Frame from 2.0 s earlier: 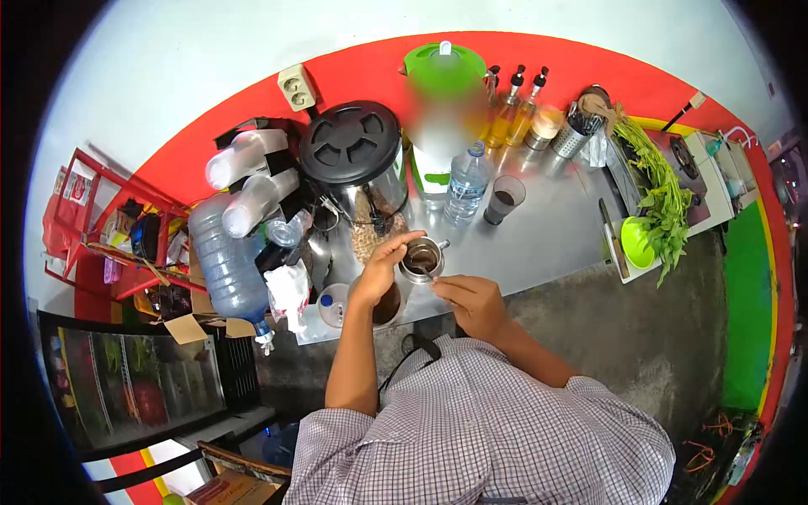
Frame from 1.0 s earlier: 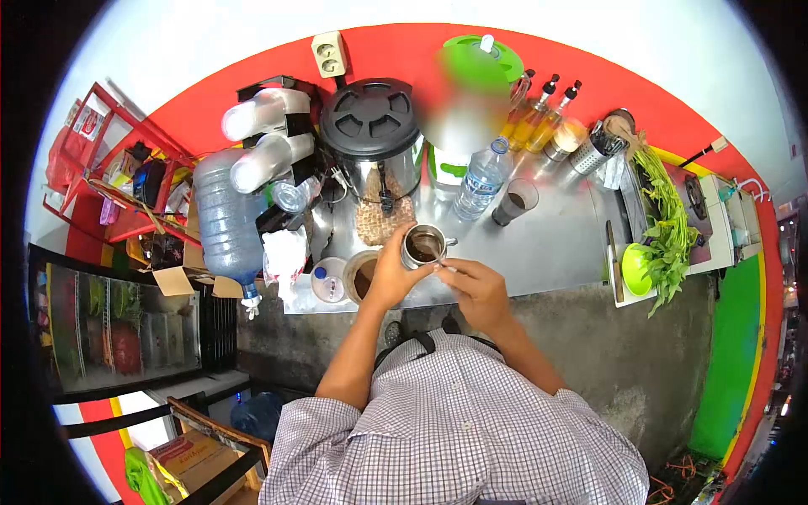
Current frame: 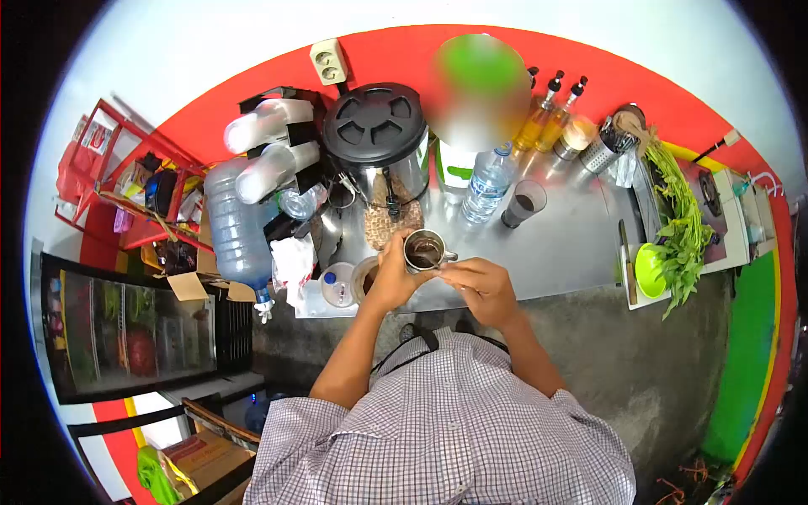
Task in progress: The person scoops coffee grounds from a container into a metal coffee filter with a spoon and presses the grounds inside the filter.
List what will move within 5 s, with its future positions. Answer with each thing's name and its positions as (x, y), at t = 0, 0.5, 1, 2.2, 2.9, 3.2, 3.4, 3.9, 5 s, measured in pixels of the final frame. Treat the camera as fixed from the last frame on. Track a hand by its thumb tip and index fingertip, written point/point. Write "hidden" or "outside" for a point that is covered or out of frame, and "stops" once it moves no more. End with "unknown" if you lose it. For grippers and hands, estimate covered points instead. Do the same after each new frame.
metal spoon: (443, 266) (444, 262) (453, 260) (463, 256) (453, 258) (449, 257) (443, 271) (442, 268) (426, 274)
right hand: (450, 282)/(440, 271) (453, 280)/(443, 268) (461, 264)/(457, 258) (485, 247)/(477, 247) (469, 251)/(459, 251) (460, 259)/(452, 255) (445, 277)/(442, 271) (441, 273)/(442, 270) (422, 290)/(425, 284)

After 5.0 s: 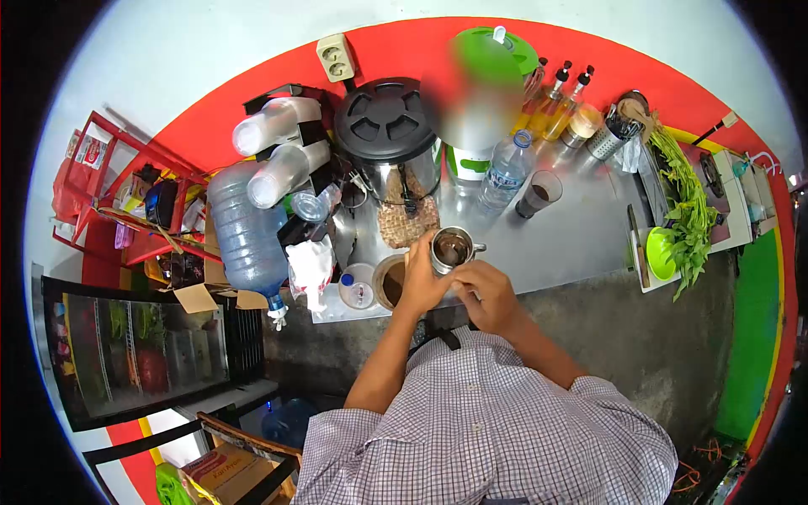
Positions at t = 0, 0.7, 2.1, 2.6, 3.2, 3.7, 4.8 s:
metal spoon: (456, 270) (469, 256) (465, 269) (463, 268) (475, 269) (479, 251) (481, 248)
right hand: (453, 286)/(455, 280) (478, 275)/(473, 256) (475, 298)/(465, 281) (476, 293)/(466, 278) (488, 292)/(480, 278) (479, 255)/(475, 251) (489, 247)/(482, 239)

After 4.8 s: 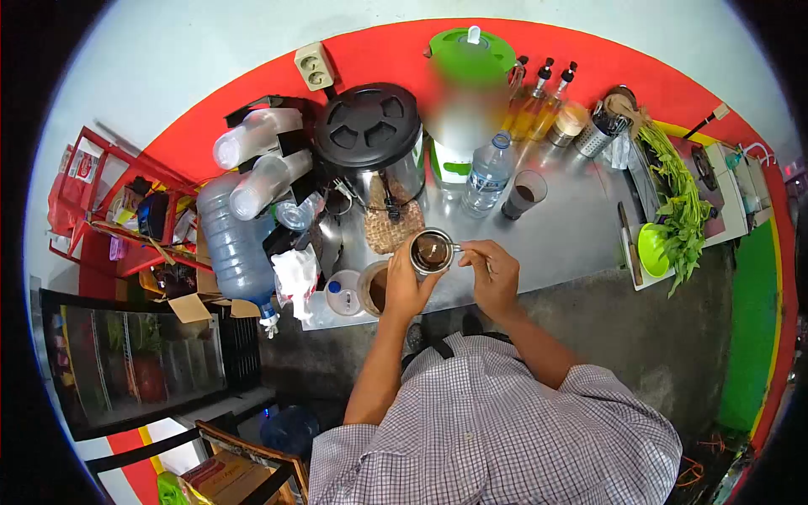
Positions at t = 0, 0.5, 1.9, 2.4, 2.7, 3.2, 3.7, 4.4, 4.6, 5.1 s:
metal spoon: (461, 252) (451, 266) (444, 283) (453, 270) (456, 270) (454, 274) (441, 276) (443, 270) (435, 276) (433, 281)
right hand: (469, 251)/(462, 244) (463, 279)/(453, 267) (455, 302)/(444, 294) (458, 294)/(450, 279) (466, 294)/(455, 277) (464, 296)/(449, 281) (454, 302)/(443, 291) (454, 291)/(443, 273) (447, 301)/(433, 287) (441, 308)/(431, 297)

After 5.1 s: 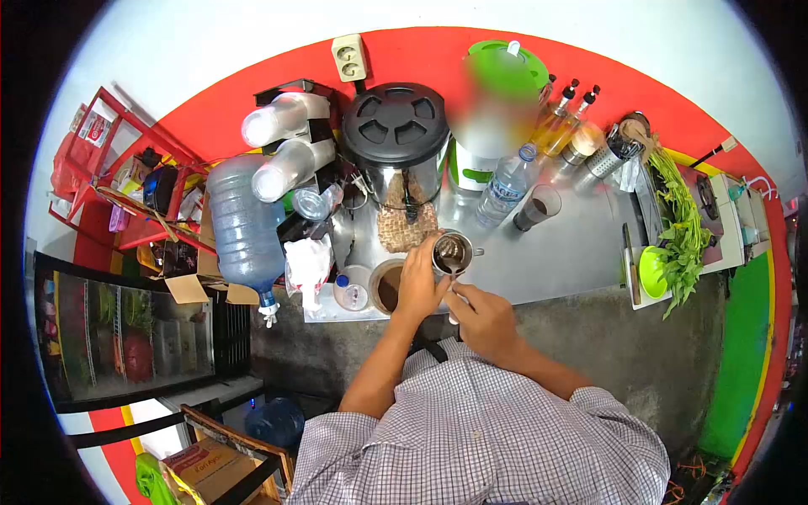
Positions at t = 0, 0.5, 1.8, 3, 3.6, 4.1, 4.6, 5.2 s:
metal spoon: (452, 282) (462, 252) (478, 257) (484, 257) (477, 256) (468, 264) stops
right hand: (457, 309)/(449, 297) (479, 258)/(465, 251) (488, 259)/(485, 253) (493, 257)/(489, 254) (483, 264)/(480, 254) (475, 279)/(467, 264) (471, 286)/(465, 274) (474, 286)/(466, 271)

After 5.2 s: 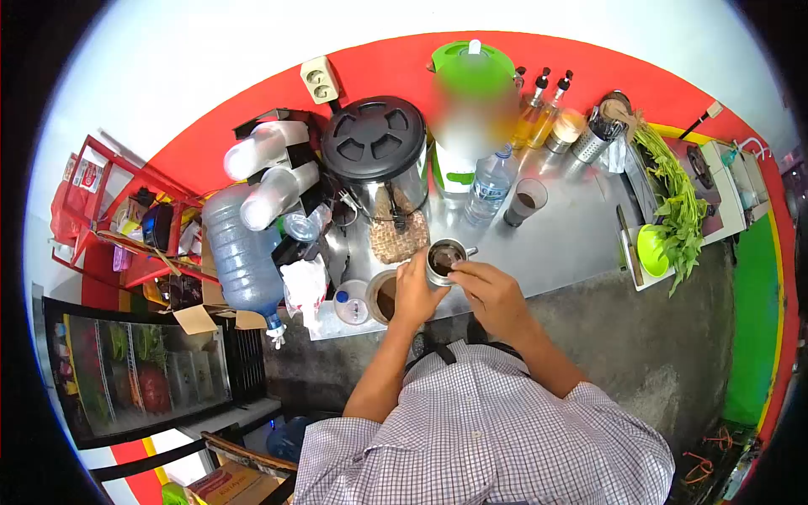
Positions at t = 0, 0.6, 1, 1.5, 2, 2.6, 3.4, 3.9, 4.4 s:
right hand: (463, 289)/(453, 275) (468, 295)/(458, 278) (469, 298)/(455, 281) (453, 300)/(445, 287) (449, 306)/(442, 292) (475, 297)/(466, 282) (475, 302)/(460, 291) (473, 302)/(459, 290) (473, 298)/(461, 284)

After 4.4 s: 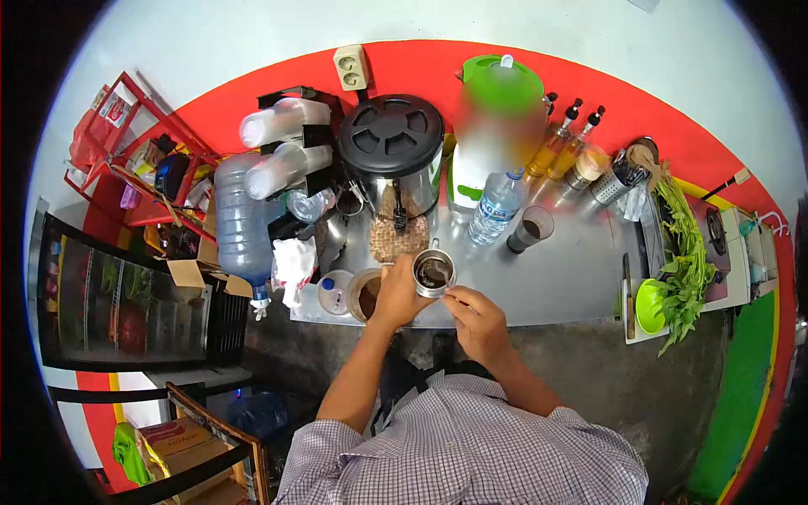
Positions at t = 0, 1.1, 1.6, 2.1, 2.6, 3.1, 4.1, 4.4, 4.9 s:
left hand: (437, 294)/(422, 256) (436, 295)/(419, 259) (435, 296)/(422, 256) (439, 295)/(414, 248) (442, 291)/(412, 246) (438, 290)/(409, 249) (422, 278)/(412, 248) (415, 273)/(415, 248) (414, 268)/(416, 249)
right hand: (453, 314)/(443, 297) (449, 317)/(439, 300) (455, 309)/(445, 293) (455, 307)/(443, 292) (457, 310)/(445, 295) (454, 309)/(442, 292) (464, 293)/(455, 278) (455, 305)/(441, 293) (463, 300)/(452, 286)

